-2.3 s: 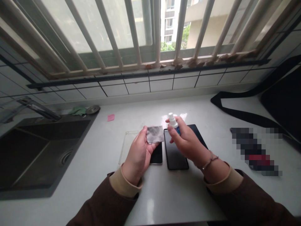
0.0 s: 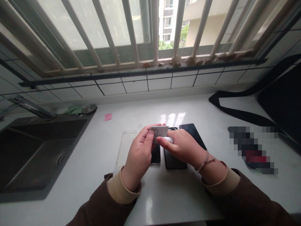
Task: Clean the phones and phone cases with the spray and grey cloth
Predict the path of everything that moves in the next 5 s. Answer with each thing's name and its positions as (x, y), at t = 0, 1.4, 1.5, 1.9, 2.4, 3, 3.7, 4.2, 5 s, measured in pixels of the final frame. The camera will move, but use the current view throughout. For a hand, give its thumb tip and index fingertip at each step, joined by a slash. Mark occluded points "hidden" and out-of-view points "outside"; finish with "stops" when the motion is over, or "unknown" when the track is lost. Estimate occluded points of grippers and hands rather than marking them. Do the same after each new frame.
grey cleaning cloth: (159, 133) (152, 135) (153, 135) (155, 137) (156, 139) (156, 138) (166, 124) (164, 128) (166, 125)
small spray bottle: (168, 140) (183, 119) (180, 120) (179, 118) (178, 117) (180, 115) stops
clear phone case: (126, 146) (126, 146) (126, 146) (126, 146) (126, 146) (126, 146) (126, 146) (129, 149) (131, 139)
left hand: (155, 130)/(161, 126) (155, 130)/(158, 129) (156, 130)/(159, 129) (159, 132)/(161, 132) (157, 131)/(162, 133) (158, 130)/(161, 133) (132, 134)/(125, 131) (124, 139)/(121, 146) (128, 133)/(131, 133)
right hand: (156, 138)/(168, 146) (173, 119)/(177, 121) (171, 120)/(176, 118) (179, 120)/(180, 113) (179, 120)/(178, 116) (177, 124)/(180, 105) (171, 122)/(173, 134) (169, 126)/(173, 138) (171, 118)/(168, 125)

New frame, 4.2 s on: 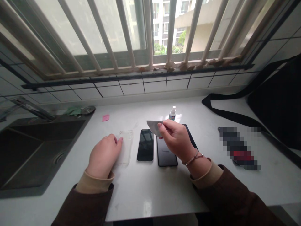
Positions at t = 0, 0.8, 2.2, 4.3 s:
grey cleaning cloth: (155, 127) (158, 125) (160, 126) (148, 130)
clear phone case: (124, 148) (125, 137) (138, 141) (147, 154)
left hand: (120, 138)/(117, 145) (123, 132)/(126, 132) (130, 125)/(143, 128) (143, 136)/(159, 139)
right hand: (159, 125)/(164, 136) (162, 118)/(160, 125) (162, 120)/(158, 128) (150, 134)/(144, 132)

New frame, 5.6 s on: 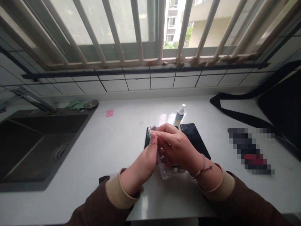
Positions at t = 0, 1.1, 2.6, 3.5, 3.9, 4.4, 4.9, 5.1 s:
grey cleaning cloth: (154, 130) (151, 156) (162, 131) (158, 146) (156, 132) (153, 136) (153, 152) (154, 152)
clear phone case: (161, 154) (148, 143) (151, 144) (151, 142) (157, 148) (152, 145) (144, 141) (144, 141)
left hand: (150, 136)/(160, 134) (140, 127)/(154, 126) (141, 126)/(157, 130) (143, 127)/(158, 130) (148, 129)/(163, 136) (143, 127)/(160, 131) (134, 125)/(148, 126) (133, 125)/(147, 125)
right hand: (158, 138)/(149, 135) (152, 159)/(148, 162) (166, 126)/(165, 135) (160, 133)/(159, 144) (160, 135)/(155, 135) (159, 140)/(157, 145) (158, 152)/(160, 159) (158, 152)/(162, 159)

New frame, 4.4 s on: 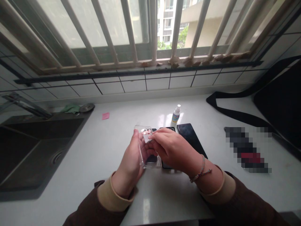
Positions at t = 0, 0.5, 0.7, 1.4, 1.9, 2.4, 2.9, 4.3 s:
grey cleaning cloth: (148, 138) (148, 155) (148, 155) (159, 130) (146, 150) (149, 155) (149, 139) (148, 143)
clear phone case: (148, 148) (139, 144) (139, 144) (148, 146) (145, 147) (143, 144) (151, 151) (140, 144)
left hand: (138, 129)/(155, 134) (128, 128)/(143, 128) (128, 127)/(142, 128) (140, 128)/(153, 133) (135, 128)/(149, 131) (131, 127)/(146, 129) (143, 132)/(158, 141) (129, 127)/(142, 128)
right hand: (154, 143)/(152, 147) (152, 155)/(155, 163) (153, 155)/(157, 162) (162, 128)/(159, 132) (149, 153)/(140, 150) (152, 152)/(148, 158) (153, 142)/(146, 139) (151, 145)/(146, 146)

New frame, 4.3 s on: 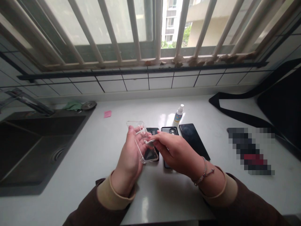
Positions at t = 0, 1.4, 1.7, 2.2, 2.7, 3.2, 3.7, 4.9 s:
grey cleaning cloth: (150, 142) (151, 148) (153, 148) (168, 129) (163, 133) (162, 131) (161, 133) (159, 135)
clear phone case: (142, 143) (142, 141) (144, 141) (162, 124) (156, 128) (141, 130) (131, 138) (129, 140)
left hand: (131, 125)/(144, 126) (131, 124)/(144, 126) (131, 125)/(146, 123) (159, 138)/(159, 133) (154, 135)/(156, 139) (131, 133)/(134, 133) (117, 141)/(121, 143) (156, 149)/(149, 140)
right hand: (154, 144)/(148, 145) (153, 141)/(151, 146) (154, 139)/(151, 144) (171, 123)/(169, 127) (166, 127)/(167, 134) (166, 128)/(167, 134) (164, 129)/(165, 136) (162, 132)/(163, 138)

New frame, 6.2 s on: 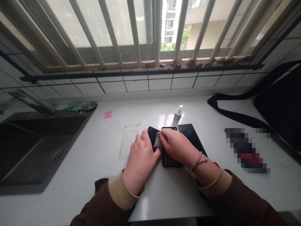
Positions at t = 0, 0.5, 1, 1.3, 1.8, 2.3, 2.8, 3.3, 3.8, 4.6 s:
grey cleaning cloth: (158, 140) (170, 126) (163, 120) (162, 119) (154, 125) (146, 139) (151, 137) (154, 135) (156, 137) (156, 130)
lilac phone with black screen: (152, 139) (151, 138) (160, 145) (158, 144) (157, 142) (148, 138) (148, 137) (148, 138) (151, 139) (151, 140)
left hand: (155, 147)/(148, 132) (157, 138)/(147, 128) (165, 139)/(167, 136) (162, 137)/(166, 133) (154, 130)/(156, 133) (145, 126)/(148, 130) (145, 126)/(148, 128) (146, 127)/(153, 129) (150, 130)/(157, 133) (149, 130)/(157, 134)
right hand: (160, 135)/(163, 141) (175, 120)/(172, 126) (170, 125)/(163, 117) (169, 127)/(160, 118) (163, 133)/(151, 129) (156, 145)/(144, 146) (158, 138)/(149, 137) (159, 136)/(152, 136) (158, 136)/(152, 136) (161, 134)/(151, 127)

